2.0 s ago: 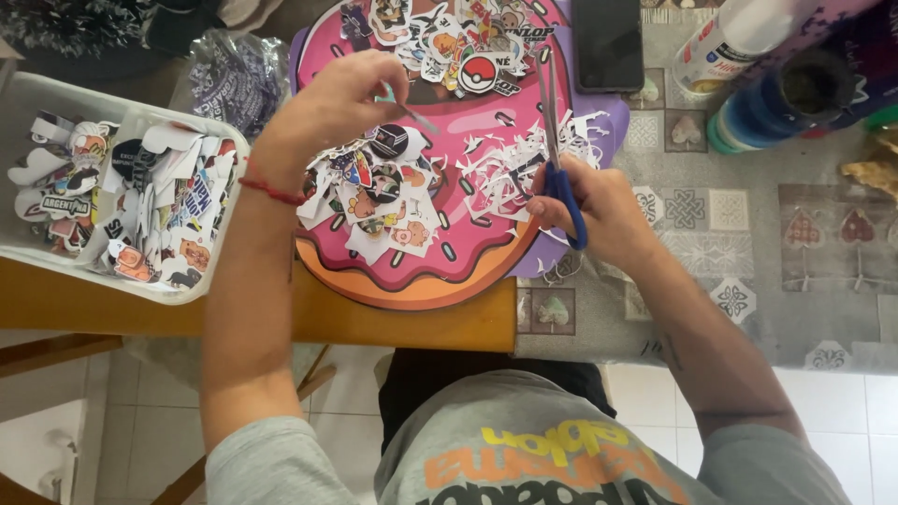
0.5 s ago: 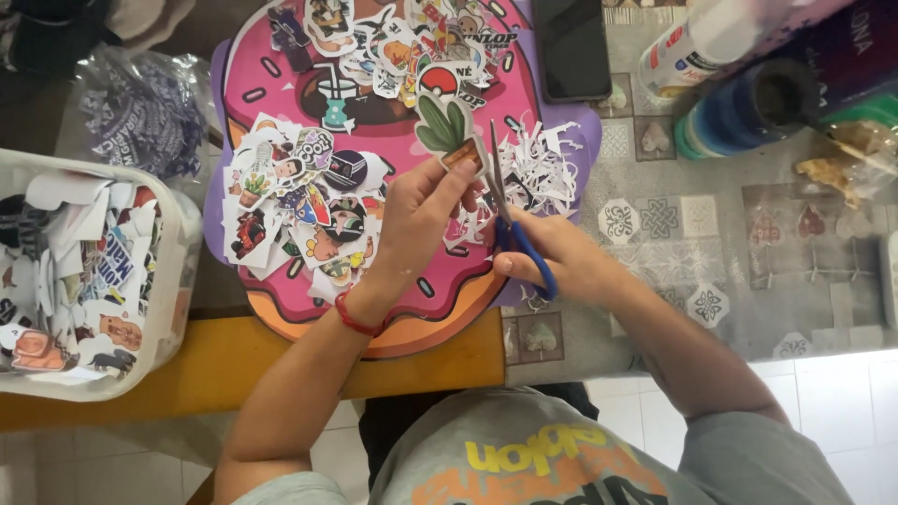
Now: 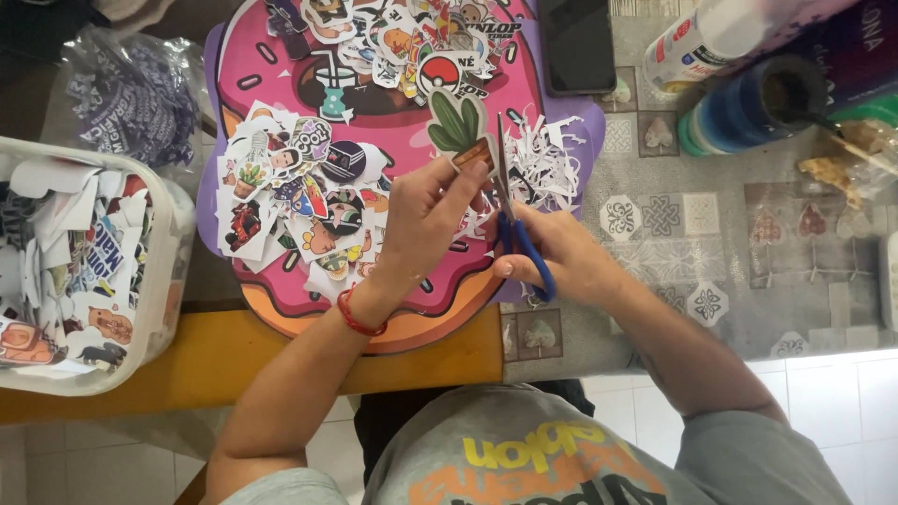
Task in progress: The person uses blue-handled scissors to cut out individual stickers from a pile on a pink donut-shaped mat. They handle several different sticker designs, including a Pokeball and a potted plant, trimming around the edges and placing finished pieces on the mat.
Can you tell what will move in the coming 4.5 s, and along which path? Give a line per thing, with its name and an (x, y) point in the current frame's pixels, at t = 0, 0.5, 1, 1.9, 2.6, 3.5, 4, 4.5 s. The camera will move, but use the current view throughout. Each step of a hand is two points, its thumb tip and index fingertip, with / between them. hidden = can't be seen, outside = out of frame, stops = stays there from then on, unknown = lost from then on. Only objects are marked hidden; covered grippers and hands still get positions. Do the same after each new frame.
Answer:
potted plant sticker: (462, 132) (464, 135) (462, 133) (470, 144) (474, 147) (478, 166) (476, 162) (474, 160)
left hand: (479, 167)/(482, 200) (476, 170)/(476, 202) (476, 171)/(483, 198) (500, 178)/(508, 205) (503, 183)/(508, 210) (478, 179)/(489, 194) (475, 178)/(484, 188) (472, 178)/(482, 189)
right hand: (484, 262)/(496, 246) (485, 270)/(496, 251) (492, 270)/(498, 250) (488, 270)/(495, 247) (492, 267)/(501, 247) (495, 275)/(496, 248) (502, 278)/(505, 251) (503, 276)/(511, 254)

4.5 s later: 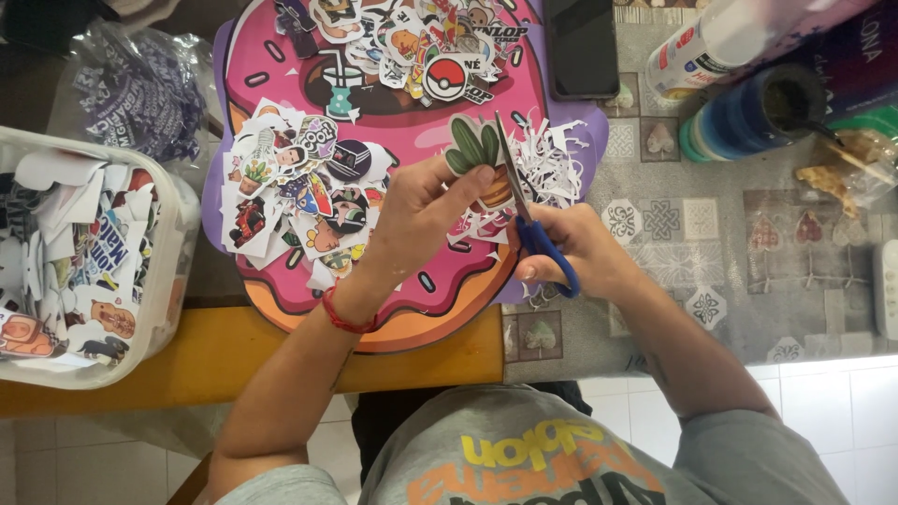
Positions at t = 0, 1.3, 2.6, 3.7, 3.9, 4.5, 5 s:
potted plant sticker: (481, 160) (491, 153) (503, 152) (510, 155) (506, 155) (499, 174) (500, 177)
left hand: (479, 178)/(488, 190) (476, 162)/(480, 174) (472, 165)/(474, 178) (481, 171)/(484, 186) (495, 177)/(497, 192) (482, 180)/(490, 204) (489, 185)/(492, 200)

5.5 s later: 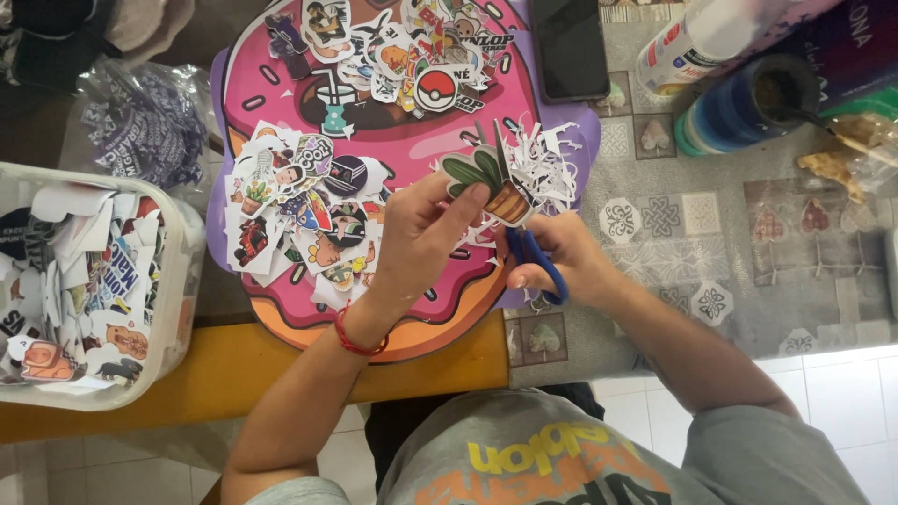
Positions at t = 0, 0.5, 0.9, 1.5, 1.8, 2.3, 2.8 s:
potted plant sticker: (490, 187) (493, 194) (493, 197) (482, 198) (479, 206) stops

